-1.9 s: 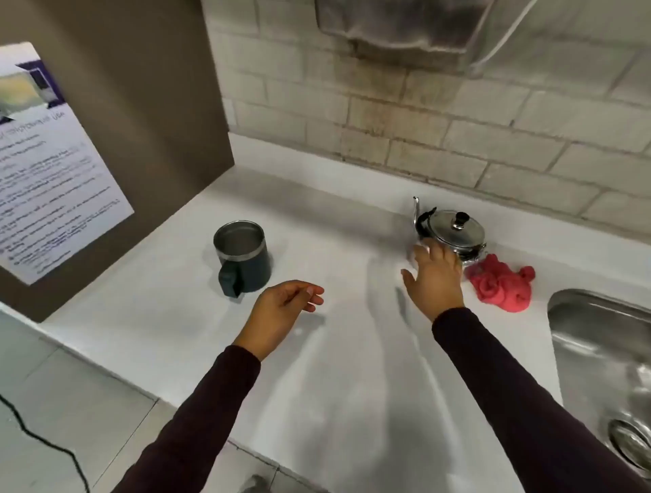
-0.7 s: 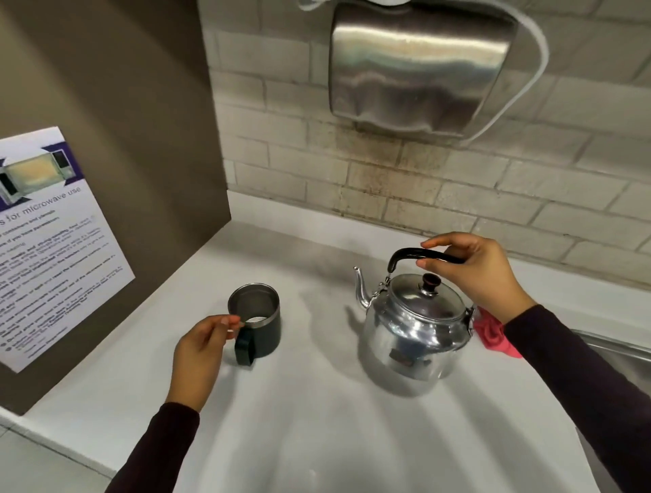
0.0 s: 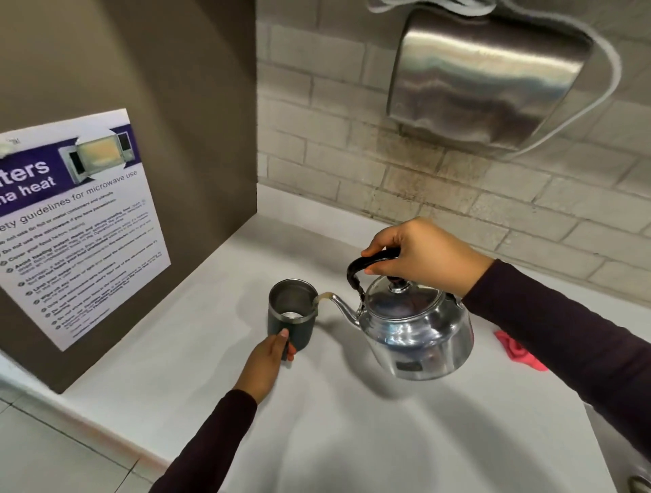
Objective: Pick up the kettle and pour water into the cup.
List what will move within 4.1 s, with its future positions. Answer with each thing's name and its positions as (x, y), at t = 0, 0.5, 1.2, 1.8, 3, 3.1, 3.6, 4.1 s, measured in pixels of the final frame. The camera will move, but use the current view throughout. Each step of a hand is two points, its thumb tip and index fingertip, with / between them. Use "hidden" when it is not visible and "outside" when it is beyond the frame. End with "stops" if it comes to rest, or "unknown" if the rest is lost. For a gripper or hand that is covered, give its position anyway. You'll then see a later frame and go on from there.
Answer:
silver kettle with black handle: (415, 330) (405, 323) (413, 320) (419, 316) (438, 341) (437, 346) (479, 340) (481, 297)
left hand: (282, 328)/(292, 354) (282, 327)/(291, 354) (282, 327)/(290, 354) (282, 327)/(289, 353) (256, 322)/(267, 326) (259, 316)/(270, 326) (367, 335)/(373, 354) (407, 337)/(416, 353)
right hand: (364, 269)/(359, 258) (350, 264)/(345, 255) (347, 266)/(343, 254) (346, 264)/(342, 251) (395, 274)/(398, 264) (419, 274)/(428, 269) (494, 284)/(504, 287) (494, 267)/(502, 260)

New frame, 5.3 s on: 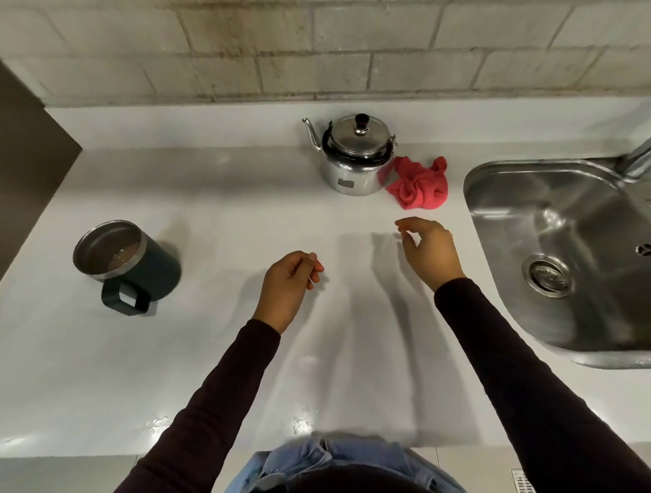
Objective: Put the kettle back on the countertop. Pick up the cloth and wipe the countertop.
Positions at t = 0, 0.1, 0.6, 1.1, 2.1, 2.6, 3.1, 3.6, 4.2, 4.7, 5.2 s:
dark green metal mug: (126, 265) (126, 265) (126, 265) (126, 265) (126, 261) (83, 242) (34, 239) (20, 250) outside (19, 245) (70, 245)
red cloth: (418, 183) (418, 183) (417, 183) (352, 245) (236, 265) (246, 230) (217, 259) (209, 205) (219, 258) (148, 268) (229, 275)
left hand: (311, 254)/(322, 271) (321, 258)/(333, 275) (332, 269)/(345, 286) (224, 278)/(238, 296) (130, 276)/(139, 295) (79, 263)/(76, 289) (31, 257)/(37, 284) (11, 274)/(2, 308) outside (14, 266)/(3, 298) (63, 262)/(58, 291)
right hand: (409, 234)/(397, 222) (423, 234)/(412, 222) (422, 210)/(417, 200) (330, 283)/(326, 275) (182, 287)/(197, 249) (216, 235)/(215, 215) (188, 294)/(185, 261) (184, 209)/(182, 197) (199, 281)/(186, 259) (106, 296)/(100, 288) (207, 297)/(200, 272)

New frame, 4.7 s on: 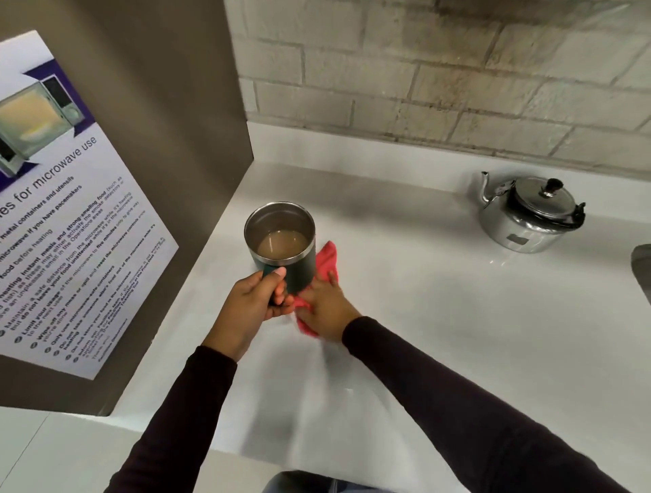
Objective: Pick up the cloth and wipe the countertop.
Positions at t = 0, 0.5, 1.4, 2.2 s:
dark green metal mug: (281, 247) (306, 253) (327, 256) (327, 256)
red cloth: (319, 283) (396, 306) (397, 303) (540, 320)
left hand: (280, 266)/(277, 295) (303, 268)/(303, 296) (305, 269)/(306, 276) (480, 308)/(490, 331)
right hand: (298, 304)/(286, 294) (389, 325)/(383, 299) (386, 322)/(388, 296) (529, 336)/(532, 318)

